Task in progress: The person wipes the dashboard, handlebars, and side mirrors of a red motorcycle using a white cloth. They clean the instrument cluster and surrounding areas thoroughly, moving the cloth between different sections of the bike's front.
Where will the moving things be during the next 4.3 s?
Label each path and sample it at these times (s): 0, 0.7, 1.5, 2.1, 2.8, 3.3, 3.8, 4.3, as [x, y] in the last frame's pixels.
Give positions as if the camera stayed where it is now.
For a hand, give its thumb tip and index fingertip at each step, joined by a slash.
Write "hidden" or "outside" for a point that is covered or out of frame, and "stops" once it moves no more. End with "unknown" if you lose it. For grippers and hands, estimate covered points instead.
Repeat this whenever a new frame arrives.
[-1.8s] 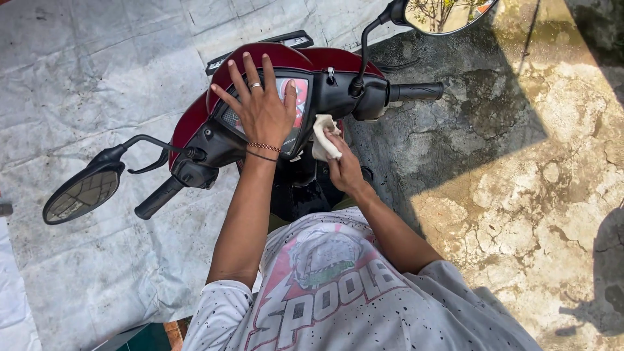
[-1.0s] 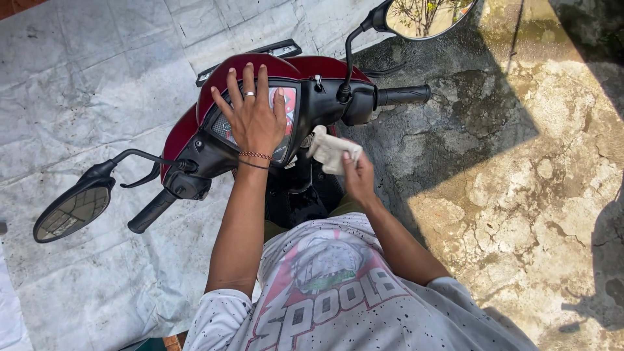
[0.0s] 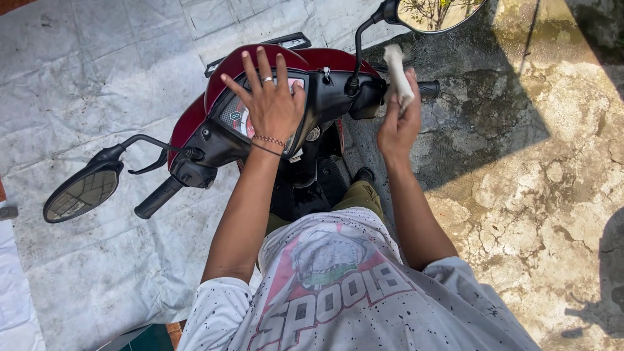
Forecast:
white cloth: [397, 77] [351, 125] [367, 136] [366, 105] [325, 128] [383, 101] [351, 157] [421, 7]
left hand: [298, 84]/[278, 56] [301, 83]/[292, 60] [298, 85]/[296, 63] [297, 83]/[293, 63] [301, 78]/[288, 60] [301, 81]/[289, 64] [305, 85]/[289, 68] outside
right hand: [394, 95]/[406, 72] [354, 139]/[356, 119] [370, 143]/[374, 129] [358, 133]/[354, 112] [323, 154]/[313, 130] [365, 117]/[374, 93] [357, 165]/[355, 145] [385, 18]/outside

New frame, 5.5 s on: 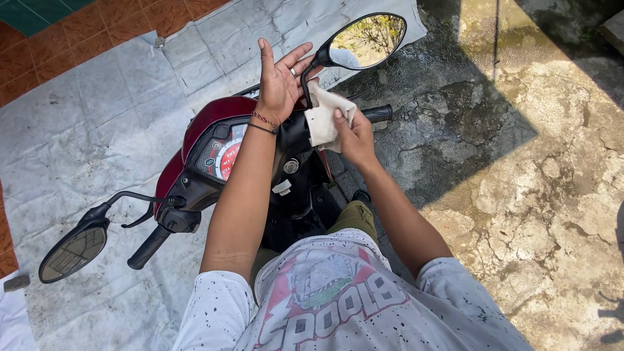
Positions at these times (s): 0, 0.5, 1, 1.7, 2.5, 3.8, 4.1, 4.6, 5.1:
white cloth: [329, 117] [316, 73] [326, 121] [333, 141] [337, 136] [306, 127] [306, 168] [293, 146] [389, 85]
left hand: [259, 46]/[313, 44] [258, 59]/[298, 55] [310, 84]/[320, 81] [284, 73]/[299, 72] [280, 84]/[273, 74] [263, 89]/[274, 67] [262, 87]/[275, 65] [244, 86]/[261, 63] [297, 90]/[291, 75]
right hand: [336, 113]/[331, 104] [305, 101]/[297, 76] [339, 147]/[323, 127] [339, 164]/[325, 146] [334, 158]/[332, 135] [299, 148]/[292, 128] [309, 170]/[309, 153] [280, 170]/[281, 143] [373, 102]/[381, 79]

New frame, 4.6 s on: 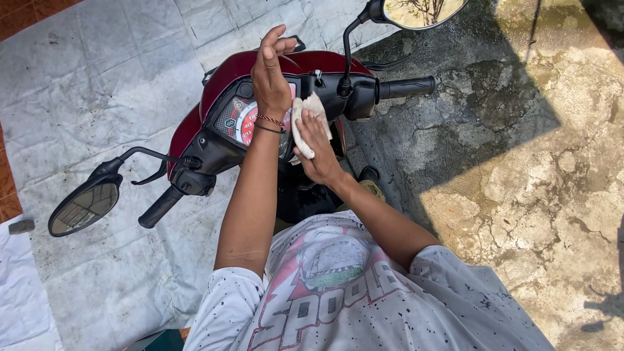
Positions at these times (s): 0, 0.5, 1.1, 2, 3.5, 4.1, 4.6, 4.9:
white cloth: [308, 123] [419, 65] [396, 127] [396, 113] [363, 73] [374, 114] [361, 117] [327, 120]
left hand: [265, 52]/[284, 27] [321, 62]/[315, 44] [383, 112]/[392, 90] [379, 102]/[379, 82] [319, 89]/[314, 60] [308, 86]/[309, 69] [289, 89]/[283, 67] [291, 88]/[285, 66]
right hand: [293, 147]/[296, 118] [398, 82]/[411, 58] [400, 122]/[400, 113] [425, 106]/[412, 98] [358, 85]/[359, 61] [378, 115]/[379, 96] [349, 140]/[347, 116] [335, 126]/[332, 106]

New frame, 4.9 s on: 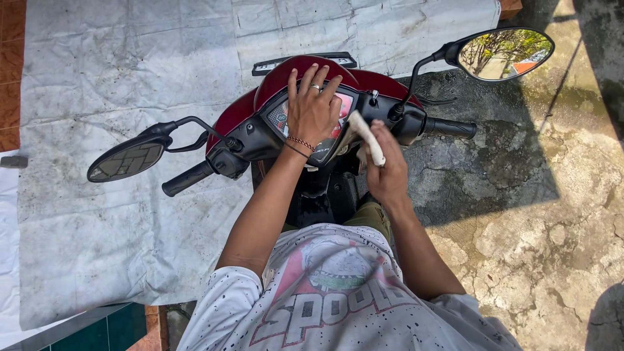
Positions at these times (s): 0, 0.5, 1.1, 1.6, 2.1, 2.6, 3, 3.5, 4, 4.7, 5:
white cloth: [363, 137] [353, 154] [280, 182] [246, 101] [266, 158] [277, 135] [234, 135] [301, 150] [250, 112] [251, 157] [248, 108]
left hand: [337, 97]/[338, 77] [339, 88]/[342, 71] [283, 188]/[284, 181] [269, 113]/[240, 91] [264, 166]/[274, 162] [305, 155]/[287, 135] [246, 148]/[236, 131] [323, 174]/[309, 150] [272, 127]/[251, 107] [257, 176]/[263, 163] [271, 124]/[250, 103]
right hand: [368, 146]/[372, 127] [344, 167]/[350, 145] [259, 182]/[254, 139] [283, 94]/[279, 70] [281, 104]/[277, 81] [281, 106]/[277, 87] [319, 99]/[294, 86] [317, 106]/[295, 91] [296, 104]/[288, 90] [289, 104]/[285, 93] [277, 110]/[274, 89]

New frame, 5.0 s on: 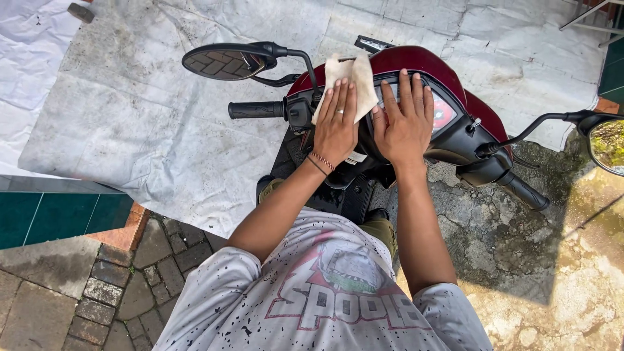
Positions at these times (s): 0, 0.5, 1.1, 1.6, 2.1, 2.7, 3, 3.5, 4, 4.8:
white cloth: [347, 86] [335, 170] [341, 113] [317, 156] [206, 78] [184, 111] [229, 75] [210, 123] [277, 83] [356, 93]
left hand: [357, 110]/[354, 83] [331, 170]/[337, 169] [353, 139]/[352, 111] [310, 167]/[319, 156] [252, 89]/[213, 74] [197, 119]/[190, 103] [273, 85]/[235, 70] [213, 139]/[216, 120] [305, 114]/[282, 85] [262, 84]/[260, 66]
right hand: [376, 102]/[385, 81] [373, 105]/[382, 84] [373, 107]/[383, 88] [372, 109]/[382, 93] [256, 58]/[247, 56] [269, 51]/[245, 60] [277, 47]/[250, 53] [284, 46]/[255, 45] [354, 50]/[302, 23] [353, 103]/[359, 83]

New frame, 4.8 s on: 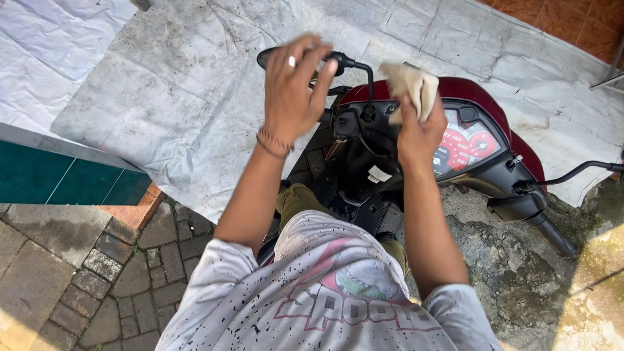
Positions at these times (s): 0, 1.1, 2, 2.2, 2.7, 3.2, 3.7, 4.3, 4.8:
white cloth: [410, 90] [362, 48] [370, 84] [363, 127] [305, 153] [302, 99] [274, 107] [320, 139] [307, 95]
left hand: [333, 63]/[332, 48] [322, 25]/[303, 57] [332, 21]/[305, 55] [322, 40]/[323, 24] [293, 150]/[301, 146] [322, 110]/[314, 92] [273, 111]/[275, 104] [308, 144]/[312, 135] [286, 105]/[296, 96]
right hand: [405, 100]/[415, 81] [359, 79]/[346, 47] [365, 109]/[358, 86] [362, 153]/[351, 128] [318, 149]/[322, 106] [339, 100]/[370, 74] [341, 100]/[370, 78] [342, 102]/[371, 84] [345, 100]/[375, 83]

